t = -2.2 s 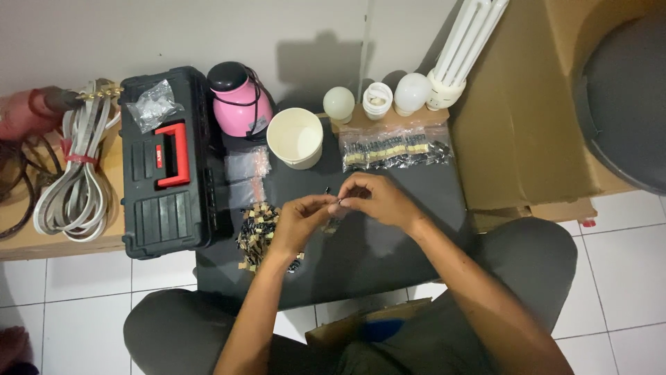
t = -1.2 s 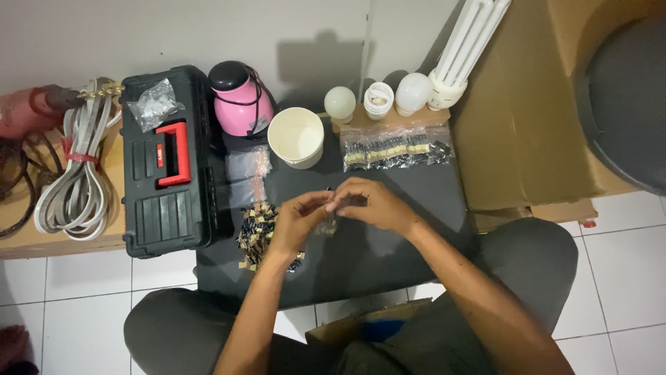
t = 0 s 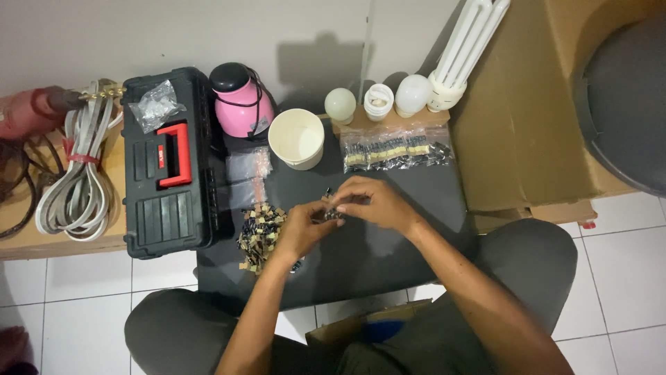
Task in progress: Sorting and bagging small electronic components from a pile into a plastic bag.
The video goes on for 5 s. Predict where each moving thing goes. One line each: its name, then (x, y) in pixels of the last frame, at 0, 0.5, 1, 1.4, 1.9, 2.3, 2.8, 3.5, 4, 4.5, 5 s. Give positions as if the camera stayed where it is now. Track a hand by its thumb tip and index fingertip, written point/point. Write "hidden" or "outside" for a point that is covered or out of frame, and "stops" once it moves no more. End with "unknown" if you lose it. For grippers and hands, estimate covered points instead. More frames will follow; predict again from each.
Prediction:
small clear zip bag: (333, 213) (336, 214) (337, 214) (337, 213) (312, 189) (320, 193) (324, 200) (326, 206) (332, 210) (336, 213) (334, 215)
small black component with tan tape tab: hidden hidden hidden hidden (330, 200) hidden hidden (349, 181) (340, 196) (335, 204) hidden
left hand: (344, 223)/(340, 217) (345, 227)/(342, 219) (350, 224)/(345, 215) (344, 221)/(343, 213) (314, 190)/(321, 191) (321, 198)/(321, 192) (325, 200)/(318, 186) (335, 209)/(327, 199) (340, 216)/(334, 205) (342, 217)/(337, 207) (338, 213)/(335, 203)
right hand: (338, 209)/(332, 200) (342, 208)/(339, 205) (339, 210)/(336, 203) (340, 209)/(337, 205) (342, 195)/(338, 184) (336, 212)/(333, 204) (334, 212)/(333, 211) (352, 186)/(342, 167) (345, 191)/(345, 186) (338, 204)/(334, 199) (336, 204)/(333, 202)

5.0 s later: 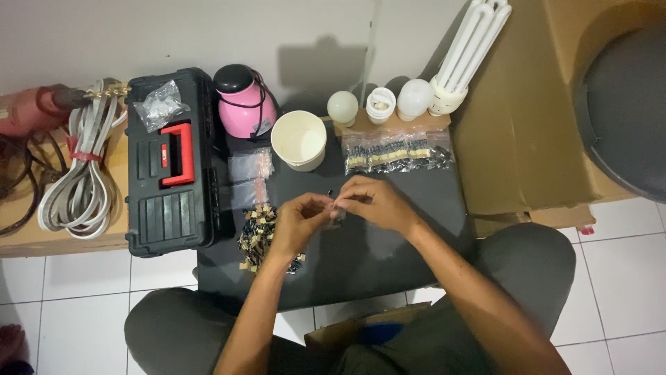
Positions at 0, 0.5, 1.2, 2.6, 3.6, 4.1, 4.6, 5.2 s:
left hand: (339, 214)/(337, 204) (338, 211)/(337, 200) (341, 216)/(345, 214) (341, 214)/(344, 208) (341, 211)/(339, 198) (340, 222)/(336, 222) stops
right hand: (338, 205)/(335, 203) (337, 217)/(331, 207) (342, 197)/(340, 188) (340, 207)/(337, 201) (339, 211)/(336, 205) (343, 208)/(341, 199) (347, 209)/(343, 202) (343, 205)/(338, 196)

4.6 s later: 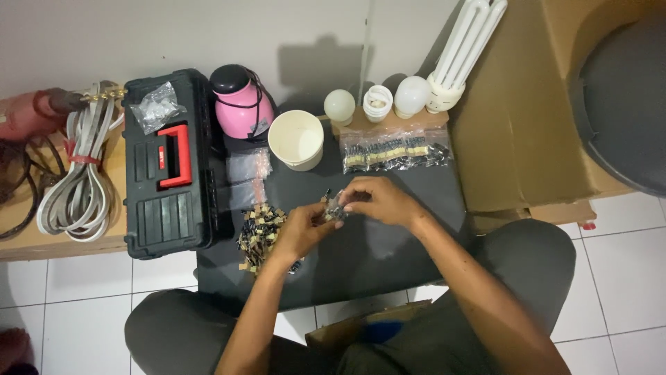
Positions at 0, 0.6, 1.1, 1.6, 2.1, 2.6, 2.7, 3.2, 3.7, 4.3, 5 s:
small clear zip bag: (335, 209) (332, 205) (328, 203) (316, 192) (323, 197) (320, 195) (321, 195) (324, 192) (320, 197) (325, 200) (332, 208)
left hand: (341, 227)/(334, 225) (338, 224)/(334, 222) (334, 204)/(339, 205) (312, 189)/(315, 181) (320, 194)/(321, 189) (332, 207)/(325, 186) (331, 206)/(322, 183) (339, 211)/(329, 207) (347, 210)/(337, 212) (339, 211)/(332, 199) (338, 204)/(335, 204)
right hand: (345, 208)/(341, 201) (341, 203)/(336, 195) (337, 204)/(328, 192) (334, 219)/(332, 215) (340, 212)/(336, 212) (340, 199)/(327, 193) (333, 208)/(326, 191) (335, 208)/(330, 195) (333, 215)/(326, 203) (335, 207)/(332, 198) (334, 205)/(329, 195)

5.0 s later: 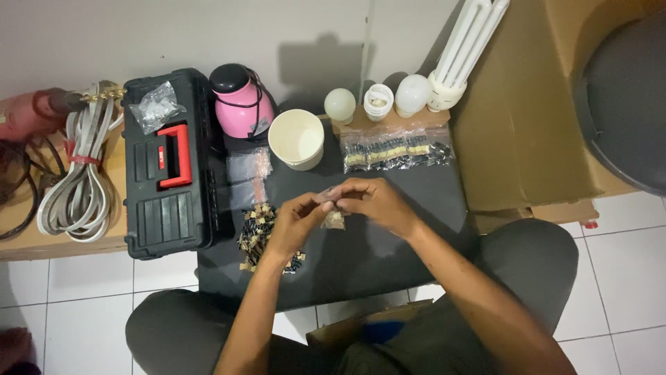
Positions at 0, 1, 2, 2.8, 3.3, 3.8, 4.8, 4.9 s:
small clear zip bag: (332, 208) (334, 202) (330, 199) (328, 199) (334, 191) (328, 197) (321, 194) (325, 198)
left hand: (338, 204)/(335, 203) (334, 210)/(330, 204) (337, 216)/(333, 210) (342, 216)/(335, 213) (333, 201)/(330, 191) (339, 199)/(337, 189) (315, 187)/(322, 184) (323, 190)/(329, 188)
right hand: (334, 205)/(329, 195) (331, 211)/(328, 195) (335, 207)/(332, 196) (333, 207)/(329, 199) (338, 197)/(334, 189) (334, 206)/(331, 193) (345, 195)/(337, 187) (347, 191)/(340, 175)

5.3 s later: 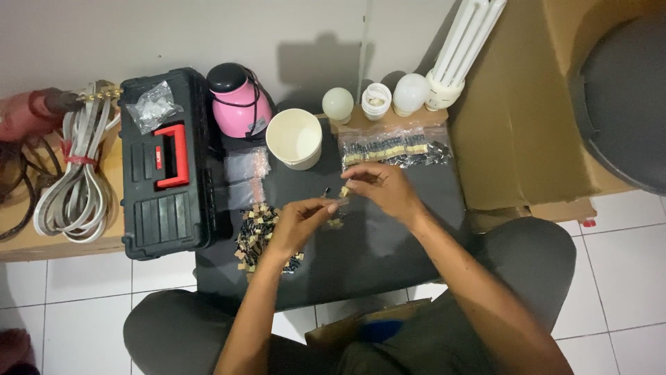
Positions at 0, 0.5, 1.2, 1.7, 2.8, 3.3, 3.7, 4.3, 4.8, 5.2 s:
small clear zip bag: (335, 215) (335, 217) (334, 217) (335, 218) (337, 218) (335, 218) (333, 210) (331, 217) (312, 196) (318, 197)
left hand: (339, 205)/(343, 203) (337, 206)/(342, 201) (336, 206)/(340, 205) (336, 206)/(340, 205) (344, 225)/(346, 207) (341, 225)/(344, 209) (339, 223)/(337, 220) (336, 221)/(337, 219) (314, 195)/(321, 191) (320, 196)/(326, 193)
right hand: (348, 186)/(344, 175) (343, 190)/(340, 182) (339, 202)/(337, 195) (337, 203)/(332, 197) (337, 207)/(335, 196) (337, 208)/(335, 197) (337, 204)/(337, 197) (331, 208)/(329, 206) (336, 208)/(326, 200) (344, 203)/(339, 204)

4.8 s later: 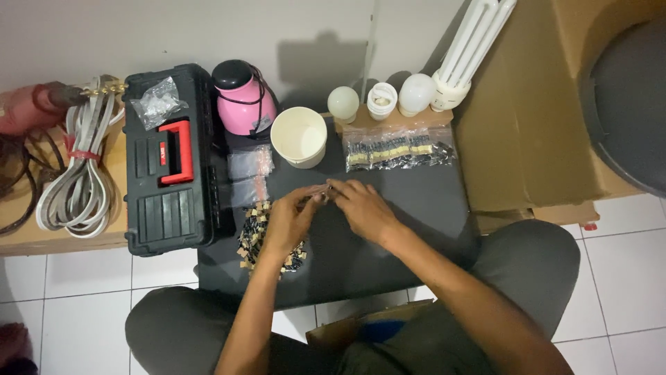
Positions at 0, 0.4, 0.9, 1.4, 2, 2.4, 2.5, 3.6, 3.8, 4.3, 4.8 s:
small clear zip bag: (317, 195) (324, 196) (315, 200) (307, 208) (330, 219) (338, 215) (339, 212) (348, 204) (347, 206) stops
small black component with tan tape tab: (329, 191) (333, 191) (338, 191) (339, 196) (331, 202) hidden hidden (358, 187) (355, 189) (357, 192) (356, 196)
left hand: (320, 194)/(327, 189) (326, 195)/(332, 191) (321, 206)/(321, 209) (310, 210)/(311, 217) (331, 215)/(333, 211) (332, 210)/(336, 205) (336, 209)/(339, 203) (348, 200)/(353, 195) stops
right hand: (341, 207)/(330, 199) (349, 203)/(343, 203) (348, 195)/(341, 193) (345, 198)/(337, 195) (340, 195)/(335, 191) (347, 191)/(342, 190) (349, 194)/(345, 192) (370, 182)/(365, 176) (365, 184)/(362, 179) (366, 182)/(359, 179) (363, 189)/(355, 185)

